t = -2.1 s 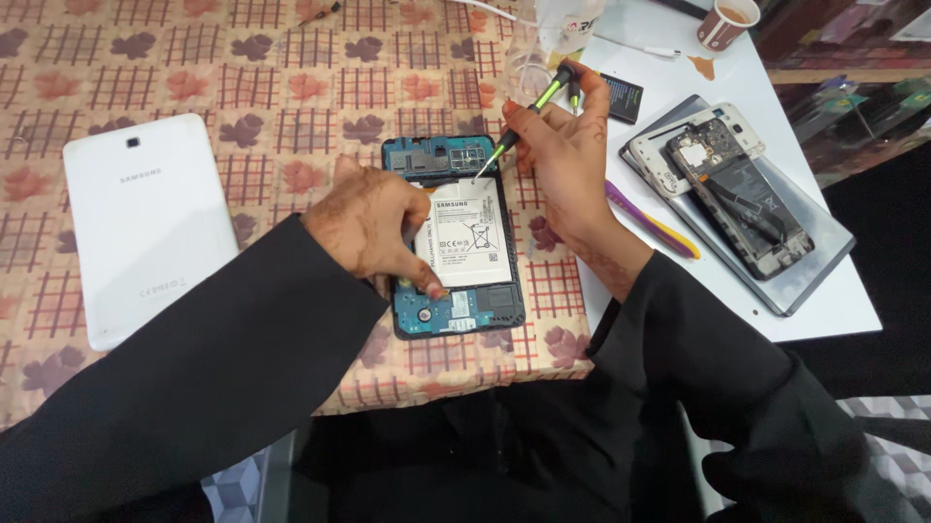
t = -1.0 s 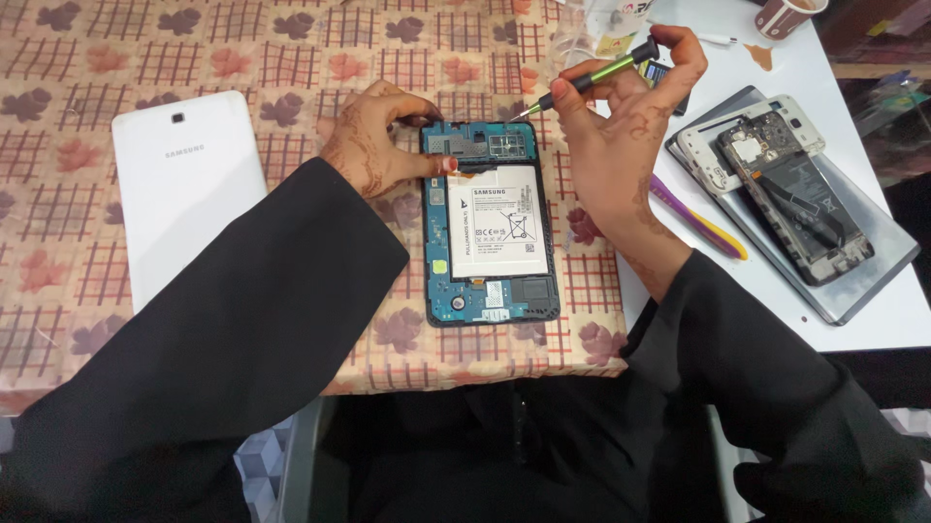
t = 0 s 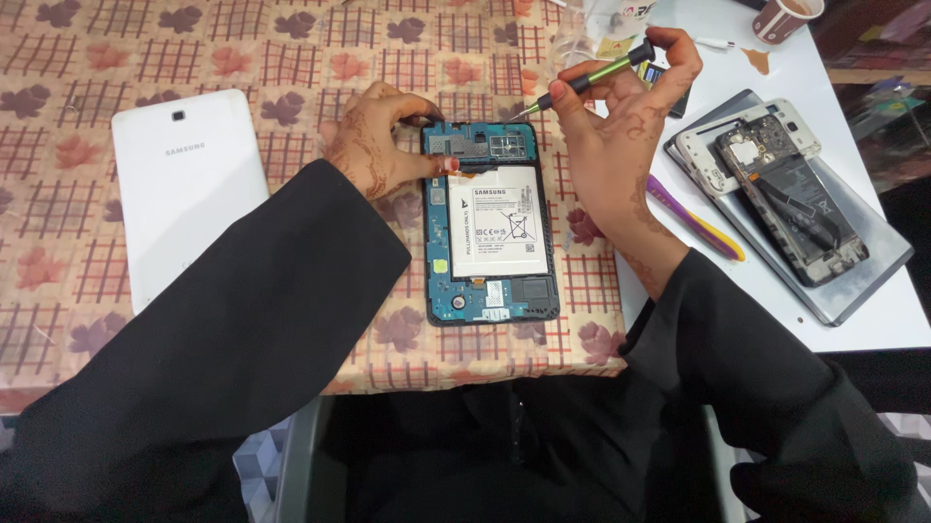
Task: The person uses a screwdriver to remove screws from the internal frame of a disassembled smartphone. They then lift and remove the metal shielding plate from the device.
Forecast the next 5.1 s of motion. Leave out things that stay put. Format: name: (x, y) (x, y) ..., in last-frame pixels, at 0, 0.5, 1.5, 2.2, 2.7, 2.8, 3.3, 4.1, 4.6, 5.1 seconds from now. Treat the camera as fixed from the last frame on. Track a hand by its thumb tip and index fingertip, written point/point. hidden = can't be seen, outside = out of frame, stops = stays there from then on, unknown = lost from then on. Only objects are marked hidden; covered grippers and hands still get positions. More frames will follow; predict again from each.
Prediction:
green and black screwdriver: (583, 83) (587, 83) (584, 88) (586, 82) (548, 60) (545, 55) (538, 59) (528, 66) (522, 54) (483, 60)
left hand: (449, 174)/(434, 120) (449, 174)/(434, 121) (445, 165)/(432, 123) (488, 159)/(496, 127) (486, 161)/(495, 132) (487, 163)/(494, 133) (480, 162)/(482, 138) (484, 163)/(484, 139) (477, 163)/(482, 137) (480, 188)/(478, 141)
right hand: (559, 90)/(643, 46) (573, 94)/(650, 48) (576, 96)/(646, 48) (573, 91)/(650, 43) (529, 100)/(587, 17) (528, 88)/(587, 7) (522, 93)/(581, 14) (520, 95)/(568, 13) (514, 71)/outside (471, 73)/outside

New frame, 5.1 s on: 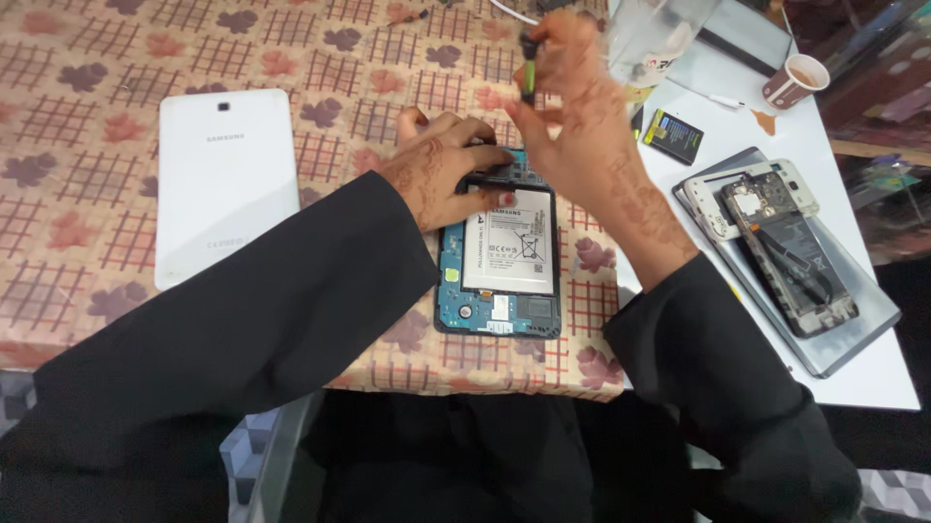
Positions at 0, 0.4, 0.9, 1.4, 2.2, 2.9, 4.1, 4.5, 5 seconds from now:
green and black screwdriver: (528, 87) (545, 92) (568, 85) (562, 91) (567, 85) (548, 98) (563, 95) (556, 99) (557, 102)
left hand: (506, 205)/(507, 161) (500, 227)/(509, 163) (502, 231)/(512, 162) (504, 234)/(512, 165) (501, 181)/(503, 147) (399, 159)/(407, 136) (502, 233)/(505, 217) (498, 239)/(505, 228) (499, 240)/(507, 227)
right hand: (514, 98)/(539, 24) (528, 123)/(564, 35) (564, 104)/(605, 38) (558, 114)/(594, 39) (568, 95)/(609, 54) (534, 115)/(571, 59) (534, 121)/(599, 58) (551, 104)/(593, 74) (561, 96)/(599, 72)

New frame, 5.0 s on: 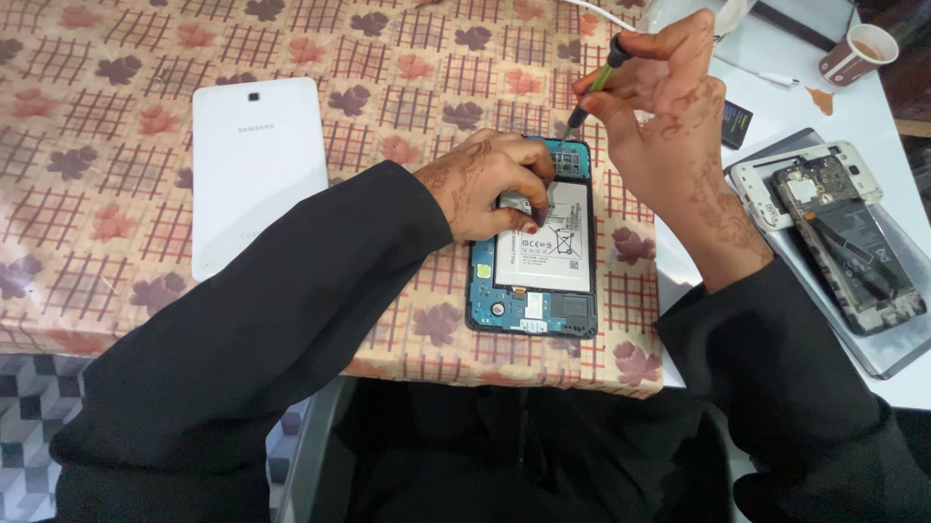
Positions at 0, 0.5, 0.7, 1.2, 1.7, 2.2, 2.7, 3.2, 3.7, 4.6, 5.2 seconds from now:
green and black screwdriver: (594, 90) (601, 84) (607, 85) (626, 75) (622, 69) (621, 71) (618, 73) (616, 72) (589, 85) (608, 79) (600, 85)
left hand: (528, 237)/(537, 223) (527, 235)/(534, 224) (527, 237)/(533, 223) (530, 223)/(538, 216) (455, 130)/(461, 92) (543, 193)/(554, 153) (547, 191)/(555, 151) (545, 191)/(553, 150) (554, 180)/(544, 154) (540, 177)/(551, 141) (538, 175)/(549, 140)
right hand: (597, 84)/(641, 57) (606, 89)/(652, 37) (592, 87)/(654, 38) (609, 70)/(680, 10) (610, 76)/(671, 18) (606, 82)/(668, 20) (607, 81)/(667, 19) (597, 84)/(654, 19) (565, 111)/(616, 40) (613, 90)/(662, 34) (584, 100)/(650, 40)

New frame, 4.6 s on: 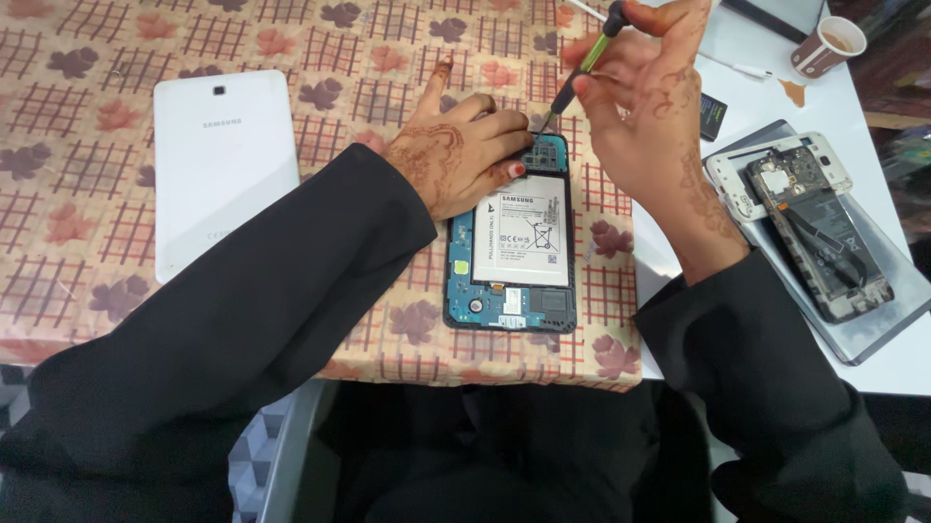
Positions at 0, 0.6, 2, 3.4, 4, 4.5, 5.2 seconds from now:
green and black screwdriver: (580, 71) (573, 78) (565, 69) (577, 78) (571, 80) (549, 110) (522, 162)
left hand: (516, 171)/(526, 135) (514, 169)/(525, 134) (510, 166)/(525, 135) (449, 131)/(462, 116) (459, 142)/(464, 120) (473, 165)/(459, 126) (486, 206)/(489, 135)
right hand: (586, 82)/(632, 25) (558, 92)/(621, 32) (550, 93)/(608, 24) (550, 102)/(615, 19) (544, 107)/(609, 22) (529, 125)/(597, 41) (520, 181)/(547, 80)

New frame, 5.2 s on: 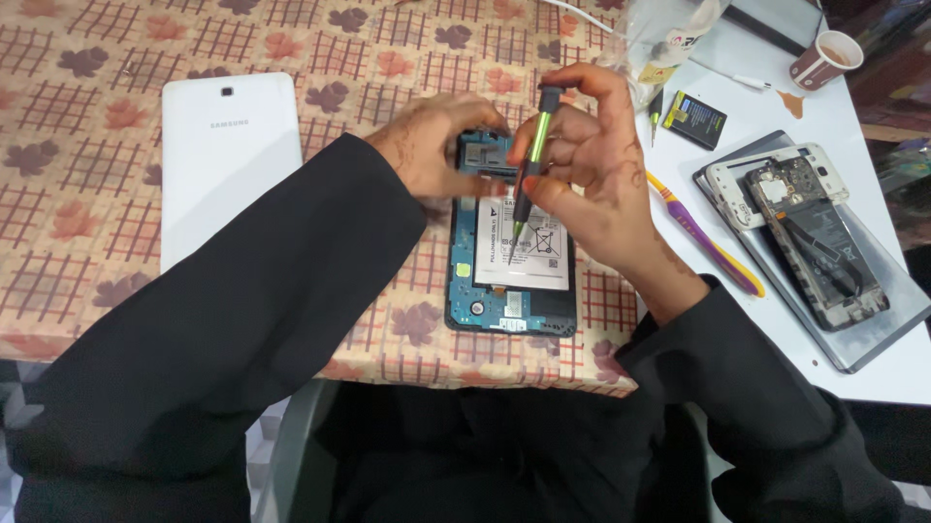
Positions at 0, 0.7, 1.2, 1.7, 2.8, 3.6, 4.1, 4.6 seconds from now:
green and black screwdriver: (532, 163) (572, 122) (572, 127) (553, 135) (522, 201) (561, 260) (559, 254) (554, 250)
opened Samsung device with teal board and white battery: (511, 232) (513, 233) (515, 229) (513, 226) (508, 203) stops
left hand: (495, 206)/(499, 137) (479, 174)/(494, 155) (483, 196)/(495, 169) (487, 157)/(489, 146) (496, 191)/(495, 116) (507, 197)/(501, 127) (492, 270)/(539, 169) (487, 274)/(537, 177)
right hand: (530, 182)/(559, 83) (575, 135)/(625, 54) (574, 140)/(617, 57) (551, 147)/(589, 60) (526, 220)/(529, 125) (570, 279)/(600, 232) (547, 279)/(609, 203) (563, 266)/(619, 183)

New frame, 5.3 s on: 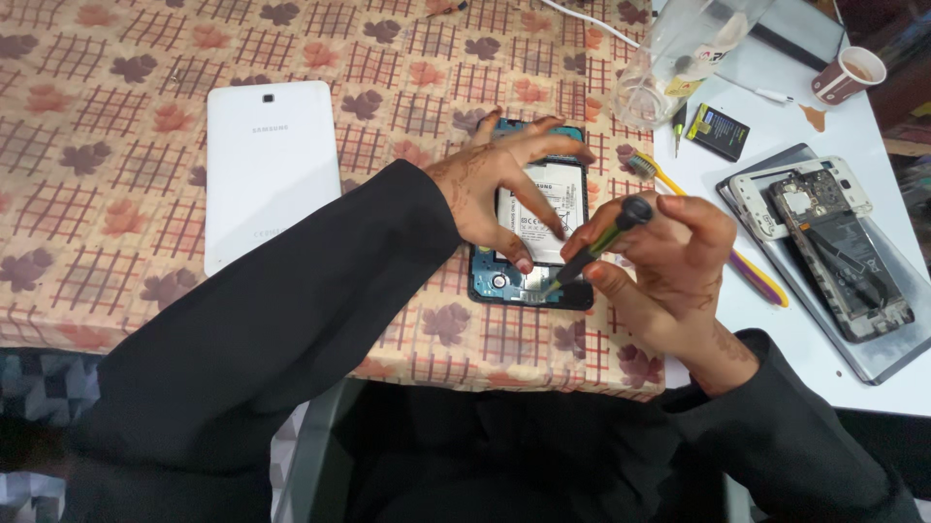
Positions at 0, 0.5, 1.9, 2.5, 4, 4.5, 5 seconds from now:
green and black screwdriver: (589, 253) (596, 252) (616, 240) (603, 244) (588, 250) stops
left hand: (513, 279)/(549, 236) (515, 310)/(540, 285) (523, 304)/(531, 288) (491, 209)/(501, 197) (434, 144)/(446, 135) (479, 204)/(504, 93) (480, 207)/(501, 102)
right hand: (585, 271)/(657, 199) (593, 269)/(665, 195) (618, 252)/(697, 198) (601, 261)/(667, 203) (586, 269)/(642, 207) stops

